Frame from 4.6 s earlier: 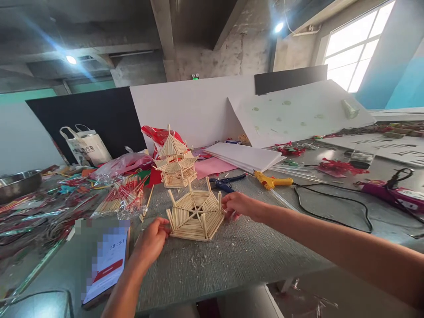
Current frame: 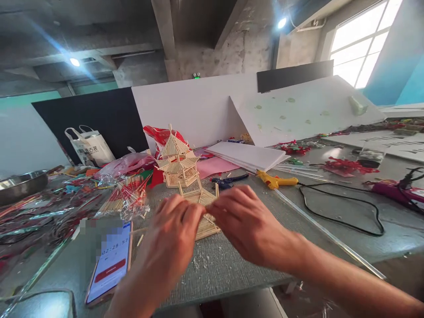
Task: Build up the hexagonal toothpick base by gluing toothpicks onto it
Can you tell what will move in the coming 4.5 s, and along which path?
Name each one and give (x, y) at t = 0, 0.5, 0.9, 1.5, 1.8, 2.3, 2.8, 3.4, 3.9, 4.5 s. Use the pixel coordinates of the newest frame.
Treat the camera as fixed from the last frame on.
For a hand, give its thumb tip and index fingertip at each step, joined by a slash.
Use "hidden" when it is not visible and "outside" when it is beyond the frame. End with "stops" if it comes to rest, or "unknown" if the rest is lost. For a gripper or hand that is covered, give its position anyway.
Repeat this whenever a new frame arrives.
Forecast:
thin wooden stick: (180, 217) (214, 233) (211, 234) (211, 235) (210, 236) (211, 235) (210, 237) (209, 235) (213, 231) (206, 234)
left hand: (202, 219)/(207, 220) (172, 263)/(173, 253) (169, 236)/(169, 231) (176, 231)/(178, 229) (176, 232)/(178, 228) (178, 227)/(182, 223) (185, 221)/(188, 218) (190, 244)/(193, 240) (198, 233)/(199, 242) (206, 255)/(206, 247)
right hand: (220, 222)/(210, 216) (241, 231)/(243, 241) (236, 233)/(234, 239) (234, 233)/(233, 240) (234, 234)/(237, 243) (236, 233)/(238, 242) (234, 237)/(235, 244) (231, 232)/(234, 238) (226, 227)/(232, 230) (226, 225)/(231, 231)

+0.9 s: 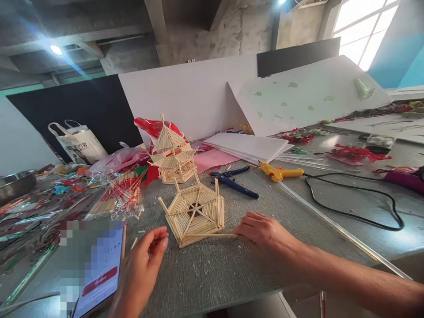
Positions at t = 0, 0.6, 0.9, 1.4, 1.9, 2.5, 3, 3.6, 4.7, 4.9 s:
left hand: (165, 240)/(165, 233) (173, 234)/(175, 231) (172, 235)/(175, 229) (174, 230)/(179, 224) (181, 224)/(185, 219) (188, 248)/(192, 242) (198, 235)/(198, 244) (207, 260)/(207, 250) (169, 242)/(170, 234) (175, 228)/(174, 219)
right hand: (240, 233)/(238, 239) (238, 234)/(237, 241) (238, 235)/(241, 244) (240, 234)/(242, 243) (238, 238)/(239, 245) (234, 232)/(238, 238) (229, 226)/(235, 229) stops

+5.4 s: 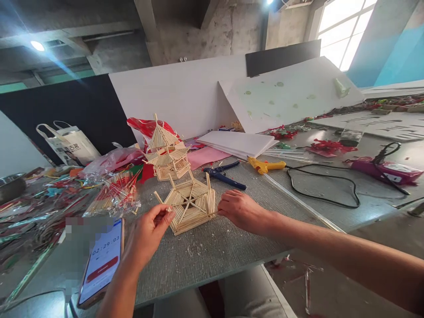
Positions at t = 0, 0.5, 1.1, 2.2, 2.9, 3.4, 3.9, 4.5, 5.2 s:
thin wooden stick: (199, 220) (198, 221) (199, 220) (197, 222) (196, 222) (196, 222) (198, 222) (207, 218) (208, 216)
left hand: (172, 213)/(172, 212) (162, 232)/(162, 231) (164, 229)/(165, 229) (167, 223)/(169, 222) (170, 222)/(172, 221) (170, 222)/(174, 221) (177, 232)/(180, 230) (199, 218)/(199, 225) (201, 217)/(199, 223)

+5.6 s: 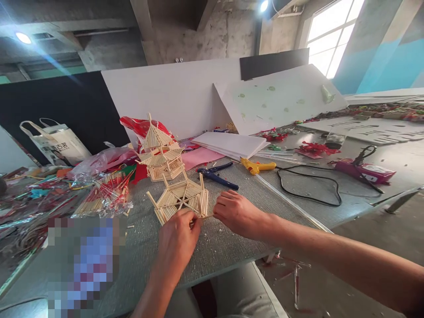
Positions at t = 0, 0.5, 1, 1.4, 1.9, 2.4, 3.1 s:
thin wooden stick: (205, 217) (211, 232) (203, 224) (195, 219) (208, 207) (210, 204) (214, 204)
blue-handled cutting pliers: (215, 174) (215, 174) (218, 173) (229, 169) (266, 243) (252, 238) (247, 231)
left hand: (197, 218)/(197, 226) (206, 242)/(201, 256) (188, 245)/(185, 257) (183, 239)/(183, 254) (198, 225)/(197, 239) (204, 219)/(205, 233) (212, 218)/(212, 227)
right hand: (216, 213)/(221, 216) (226, 214)/(226, 215) (220, 182)/(222, 175) (244, 179)/(243, 179) (292, 271)/(277, 261) (274, 260)/(265, 254) (264, 251)/(268, 250)

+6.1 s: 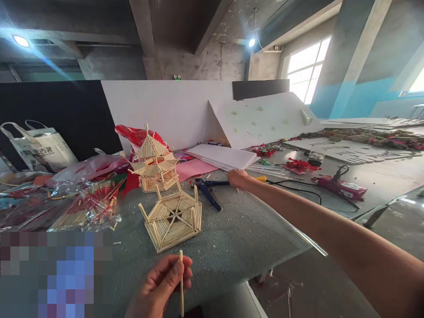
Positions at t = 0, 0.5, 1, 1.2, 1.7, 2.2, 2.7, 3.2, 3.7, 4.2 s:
thin wooden stick: (182, 281) (177, 258) (174, 236) (172, 237) (170, 241) (178, 240) (183, 237) (185, 234) (183, 231) (177, 237)
left hand: (184, 263)/(189, 263) (187, 261)/(178, 259) (145, 234)/(145, 232) (154, 240)/(155, 233) (156, 243)/(162, 238) (166, 246)/(173, 249) (169, 243)/(173, 250) (169, 242)/(175, 245) (170, 246)/(178, 242) (169, 256)/(179, 246)
right hand: (224, 184)/(226, 179) (189, 263)/(191, 266) (199, 243)/(195, 244) (196, 246)/(192, 248) (195, 244)/(191, 247) (192, 242)/(190, 245) (204, 226)/(197, 215) (199, 230)/(196, 227) (193, 227)/(194, 226) (187, 242)/(188, 245)

